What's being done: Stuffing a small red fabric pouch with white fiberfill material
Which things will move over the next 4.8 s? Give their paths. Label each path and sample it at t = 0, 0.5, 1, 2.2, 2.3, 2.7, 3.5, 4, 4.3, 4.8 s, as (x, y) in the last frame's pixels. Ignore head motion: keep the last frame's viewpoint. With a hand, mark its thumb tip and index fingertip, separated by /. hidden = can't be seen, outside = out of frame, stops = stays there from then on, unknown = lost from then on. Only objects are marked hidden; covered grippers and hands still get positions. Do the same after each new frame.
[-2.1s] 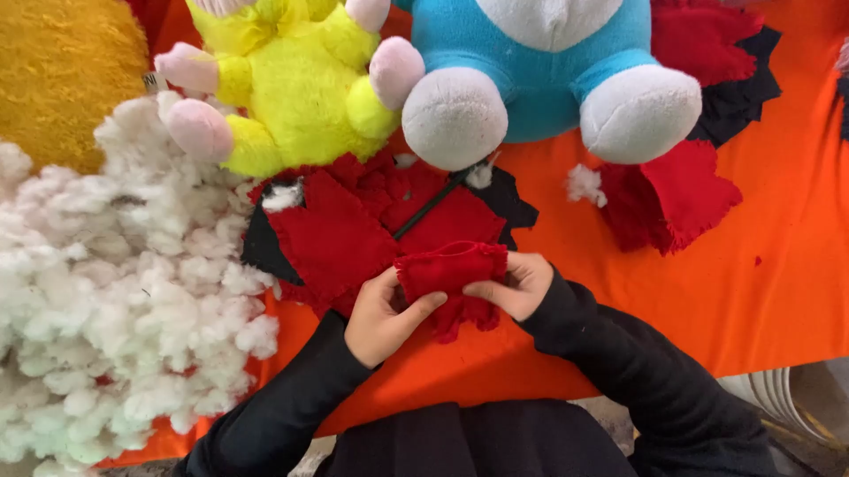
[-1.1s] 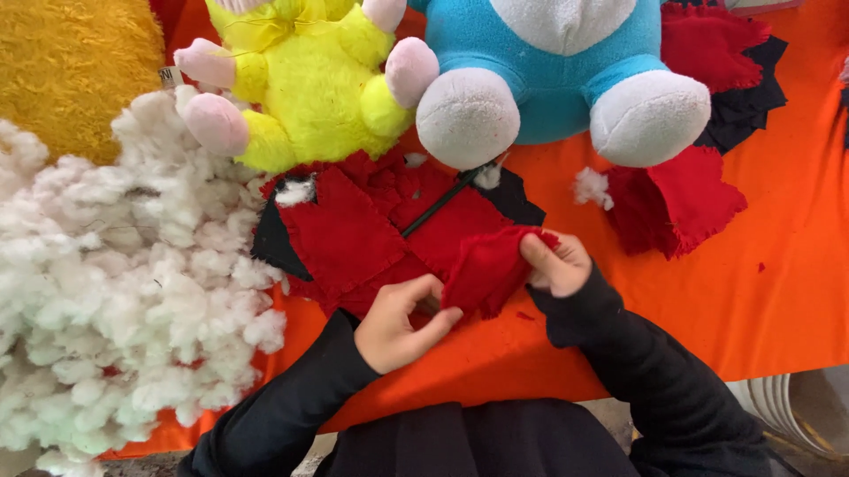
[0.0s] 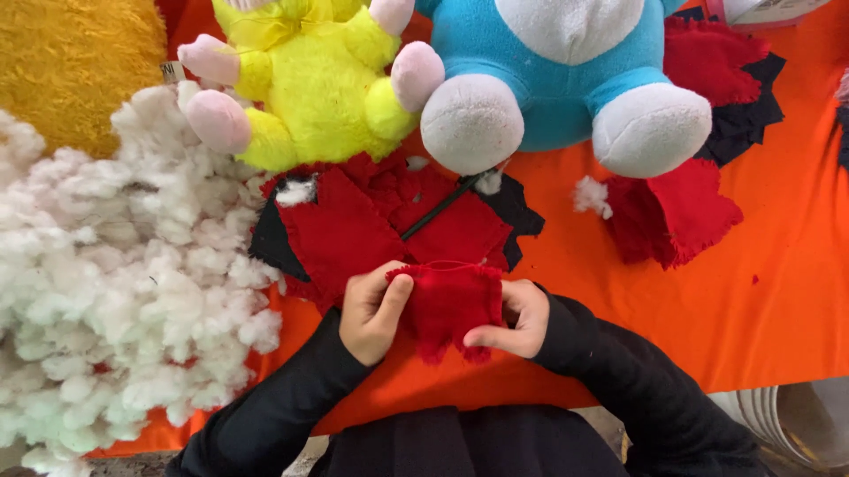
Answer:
red fabric pouch: (451, 305) (807, 229) (672, 197) (695, 208) stops
red fabric pouch: (462, 232) (462, 232) (462, 232) (435, 247) (458, 235) (436, 268) (436, 246) (429, 249) (430, 245) (410, 277)
left hand: (401, 272)/(416, 300) (386, 258)/(414, 254) (422, 288)/(440, 282) (393, 273)/(388, 243) (395, 274)/(387, 249) (423, 295)/(411, 265) (424, 282)/(426, 265) (442, 316)/(432, 280) (426, 288)/(426, 282) (363, 269)/(357, 240)
right hand: (457, 335)/(465, 321) (848, 287)/(816, 311) (633, 251)/(629, 219) (479, 239)/(468, 225) (495, 229)/(488, 191) (463, 288)/(464, 264) (424, 300)/(434, 278) (428, 295)/(440, 295) (429, 291)/(440, 282) (463, 254)/(469, 262)

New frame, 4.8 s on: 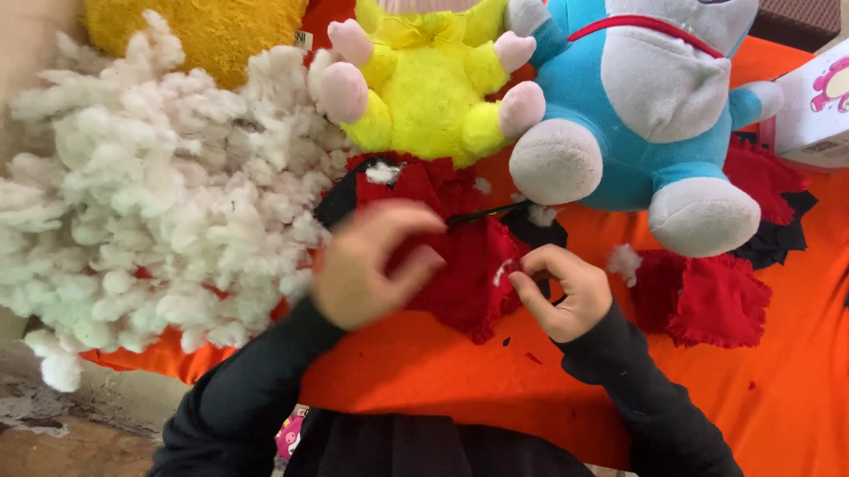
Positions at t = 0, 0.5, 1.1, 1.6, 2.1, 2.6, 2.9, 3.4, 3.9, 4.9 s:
red fabric pouch: (471, 276) (492, 254) stops
handful of white fiberfill: hidden (129, 131) (490, 275) (484, 295) (481, 287) (476, 290) (469, 273) (542, 228) (521, 256) (494, 273)
left hand: (438, 253)/(443, 226) (125, 154)/(116, 116) (504, 263)/(512, 248) (480, 268)/(500, 248) (473, 254)/(490, 275) (471, 280)/(503, 274) (477, 281)/(491, 265) (471, 273)/(480, 266) (484, 299)/(488, 250) (481, 278)/(481, 243)
right hand: (515, 273)/(518, 282) (538, 299)/(522, 283) (530, 303)/(552, 320) (495, 274)/(521, 270) (496, 276)/(499, 251) (484, 289)/(473, 263) (465, 311)/(454, 232) (574, 241)/(550, 213) (542, 266)/(529, 237) (498, 268)/(501, 259)

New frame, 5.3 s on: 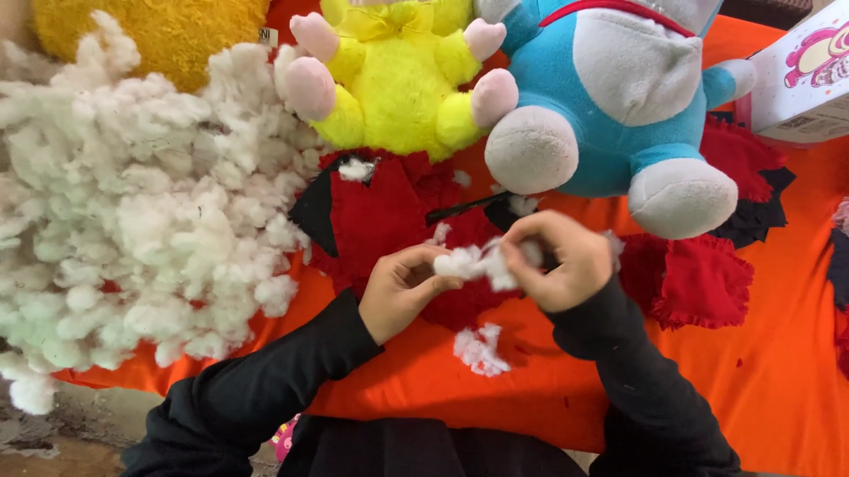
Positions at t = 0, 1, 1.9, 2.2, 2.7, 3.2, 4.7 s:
handful of white fiberfill: (480, 264) (481, 292) (475, 296) (472, 297) (468, 302) (469, 289) (468, 300)
left hand: (466, 279)/(462, 266) (464, 289)/(467, 287) (460, 294)/(464, 286) (459, 291)/(461, 283) (454, 284)/(457, 278) (459, 291)/(466, 286) (465, 308)/(478, 297)
right hand: (502, 243)/(502, 236) (481, 288)/(470, 279) (496, 294)/(479, 283) (489, 300)/(479, 286) (478, 316)/(458, 281) (473, 292)/(473, 277) (490, 286)/(486, 272)

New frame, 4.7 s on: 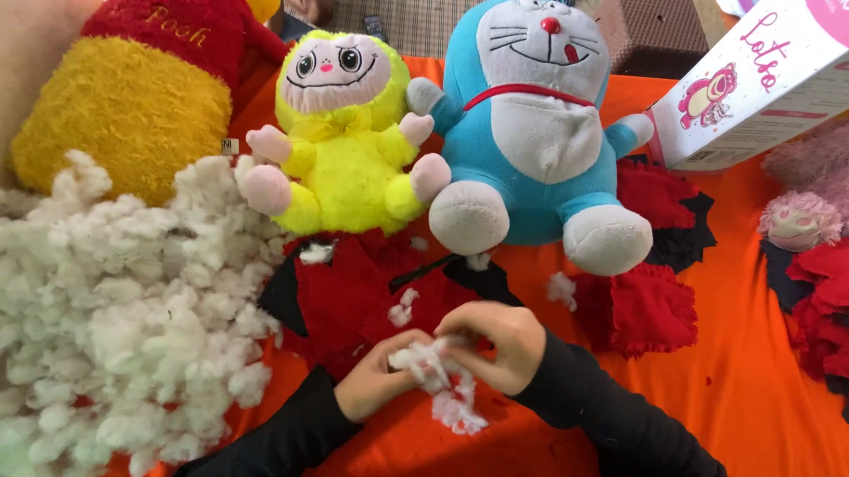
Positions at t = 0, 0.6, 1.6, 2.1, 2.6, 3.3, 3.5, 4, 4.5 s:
handful of white fiberfill: (427, 362) (424, 374) (408, 357) (418, 354) (410, 358) (397, 362) (395, 354) (411, 345) (407, 343)
left hand: (426, 369)/(441, 356) (430, 377)/(436, 371) (427, 355)/(440, 343) (427, 357)/(421, 355) (429, 358)/(421, 356) (416, 348)/(447, 324) (400, 364)/(438, 315) (418, 349)/(439, 349) (422, 351)/(435, 335)
right hand: (441, 347)/(437, 334) (438, 361)/(424, 358) (431, 371)/(421, 357) (453, 333)/(448, 340) (439, 356)/(429, 348) (403, 388)/(392, 340) (419, 367)/(393, 341) (440, 342)/(429, 340) (416, 371)/(399, 329)

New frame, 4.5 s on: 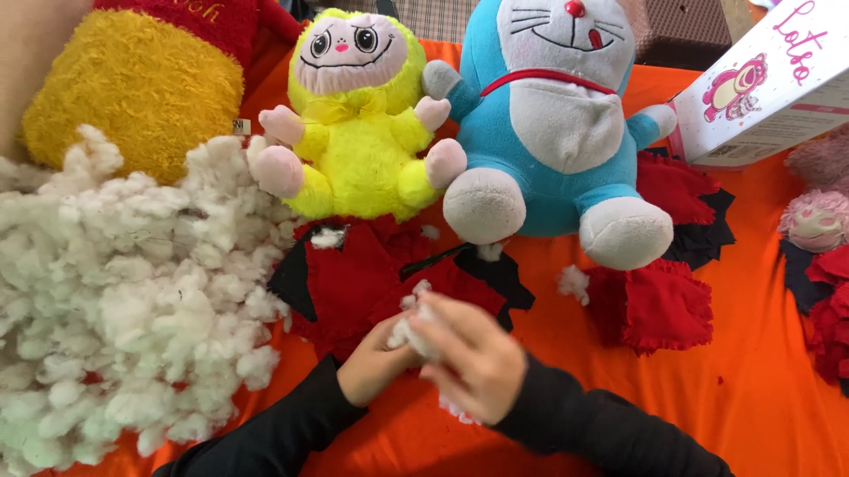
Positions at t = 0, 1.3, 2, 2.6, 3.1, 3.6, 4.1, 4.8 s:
red fabric pouch: (451, 284) (451, 284) (451, 284) (428, 318) (468, 294) (424, 330) (424, 314) (428, 304)
handful of white fiberfill: (417, 333) (500, 288) (469, 331) (433, 353) (537, 309) (470, 369) (462, 345) (463, 339)
left hand: (431, 341)/(444, 326) (439, 351)/(445, 346) (361, 283)/(366, 273) (369, 287)/(373, 269) (384, 297)/(370, 264) (414, 319)/(421, 314) (409, 308)/(416, 307) (424, 338)/(420, 331)
right hand: (426, 361)/(411, 318) (520, 300)/(496, 292) (446, 333)/(450, 315) (407, 370)/(426, 339) (509, 279)/(501, 279) (445, 349)/(436, 341) (427, 344)/(432, 326) (438, 327)/(442, 332)

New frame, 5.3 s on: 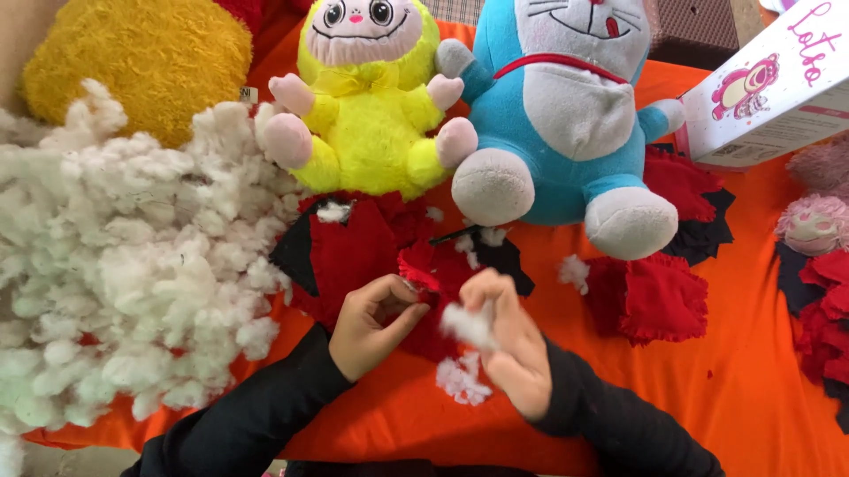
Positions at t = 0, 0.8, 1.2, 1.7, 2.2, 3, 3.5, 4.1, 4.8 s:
red fabric pouch: (432, 272) (450, 260) (464, 255) (446, 249) (447, 266) (425, 255) (433, 268) (415, 251) (399, 256)
handful of white fiberfill: (468, 326) (429, 345) (446, 344) (434, 330) (448, 353) (435, 329) (442, 332) (418, 312) (415, 329)
left hand: (423, 306)/(413, 313) (439, 333)/(426, 332) (443, 336)/(422, 343) (427, 319)/(410, 322) (435, 347)/(424, 356) (422, 326)/(409, 337) (434, 338)/(425, 343) (421, 313)/(402, 329) (419, 304)/(412, 306)
right hand: (493, 358)/(474, 319) (437, 331)/(442, 327) (454, 331)/(461, 330) (460, 318)/(438, 310) (466, 336)/(459, 328) (447, 315)/(436, 309) (449, 320)/(445, 308) (440, 316)/(428, 306) (437, 327)/(423, 310)

